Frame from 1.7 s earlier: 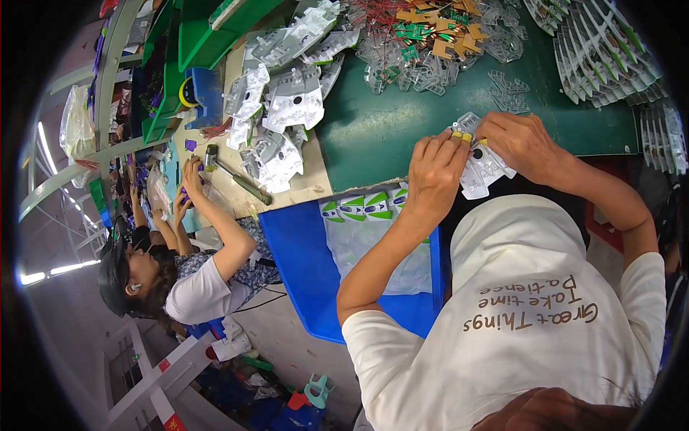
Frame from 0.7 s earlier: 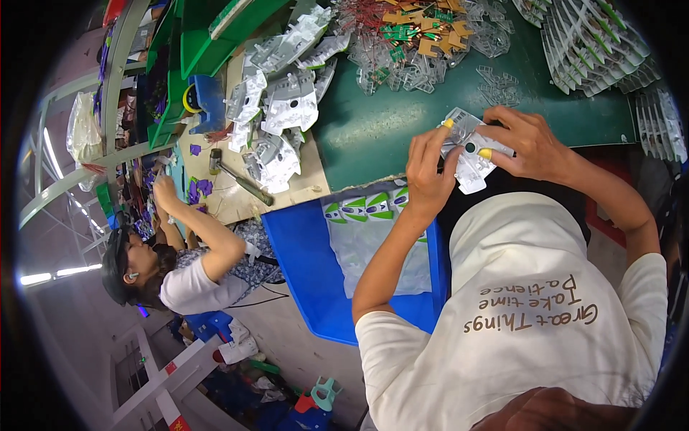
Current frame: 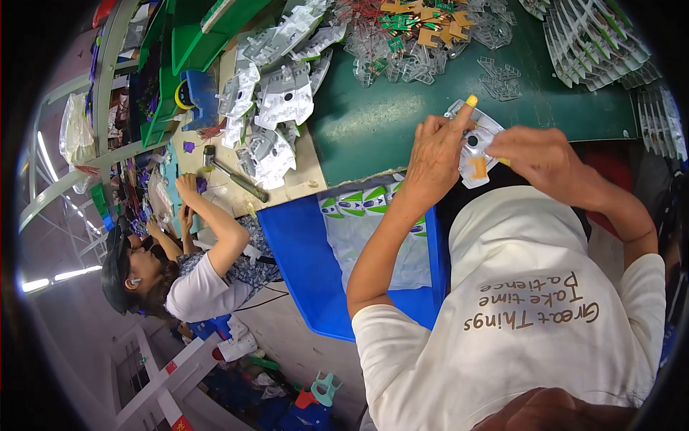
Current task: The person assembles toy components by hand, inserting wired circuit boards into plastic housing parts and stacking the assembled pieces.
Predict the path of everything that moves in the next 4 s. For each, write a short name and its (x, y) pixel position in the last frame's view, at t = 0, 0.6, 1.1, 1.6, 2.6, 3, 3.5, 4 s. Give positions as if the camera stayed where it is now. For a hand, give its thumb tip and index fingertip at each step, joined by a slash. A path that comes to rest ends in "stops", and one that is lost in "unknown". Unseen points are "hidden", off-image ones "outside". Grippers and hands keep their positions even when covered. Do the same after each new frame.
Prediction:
white and grey plastic housing: (475, 142) (481, 141) (651, 153) hidden hidden hidden hidden hidden
orange circuit board with red wires: (479, 167) (474, 155) (590, 155) (659, 115) hidden hidden hidden hidden
green and orange circuit board with wires: hidden hidden hidden hidden outside outside (494, 23) (533, 162)
left hand: (461, 145)/(469, 100) (463, 141)/(465, 97) (442, 127)/(435, 100) (571, 320)/(589, 303) outside (408, 246)/(444, 222) (472, 112)/(466, 91) (515, 129)/(512, 113)
right hand: (508, 165)/(496, 155) (520, 143)/(518, 126) (639, 166)/(644, 154) unknown

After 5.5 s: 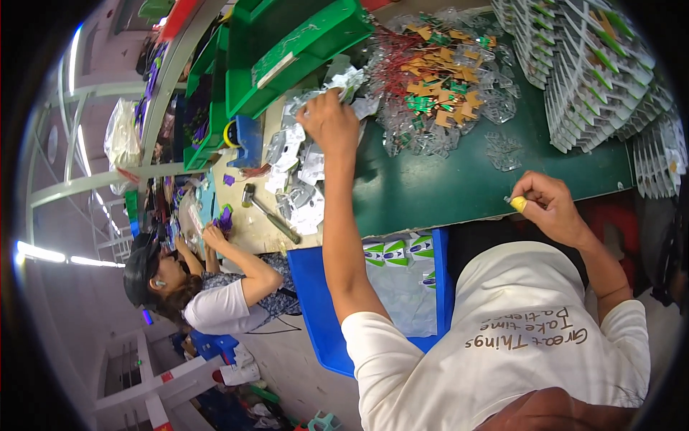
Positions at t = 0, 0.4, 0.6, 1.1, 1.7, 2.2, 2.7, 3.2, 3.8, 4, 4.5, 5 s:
white and grey plastic housing: (321, 99) (498, 203) (497, 206) (497, 209) (504, 210) (503, 211) (504, 210) (506, 209) (506, 213) (505, 212) (518, 217) hidden
green and orange circuit board with wires: hidden (504, 226) hidden hidden hidden hidden hidden hidden (517, 243) (499, 222) (496, 227) (674, 175)
small clear plastic insert: hidden hidden hidden hidden hidden (441, 172) (495, 182) (497, 184) (498, 183) (497, 182) hidden hidden
left hand: (344, 107)/(340, 94) (484, 232)/(494, 223) (483, 235)/(496, 227) (495, 162)/(503, 151) (480, 159)/(487, 145) (449, 197)/(448, 183) (491, 211)/(500, 196) (497, 208)/(497, 196) (498, 208)/(508, 176) (498, 206)/(506, 175) (481, 202)/(488, 183) (483, 198)/(485, 186)
right hand: (520, 203)/(519, 200) (543, 193)/(542, 186) (514, 206)/(512, 197) (516, 212)/(512, 207) (524, 213)/(512, 203) (527, 210)/(514, 199) (521, 207)/(513, 198) (520, 204)/(521, 193) (531, 226)/(522, 218) (526, 230)/(518, 220) (535, 218)/(535, 205) unknown

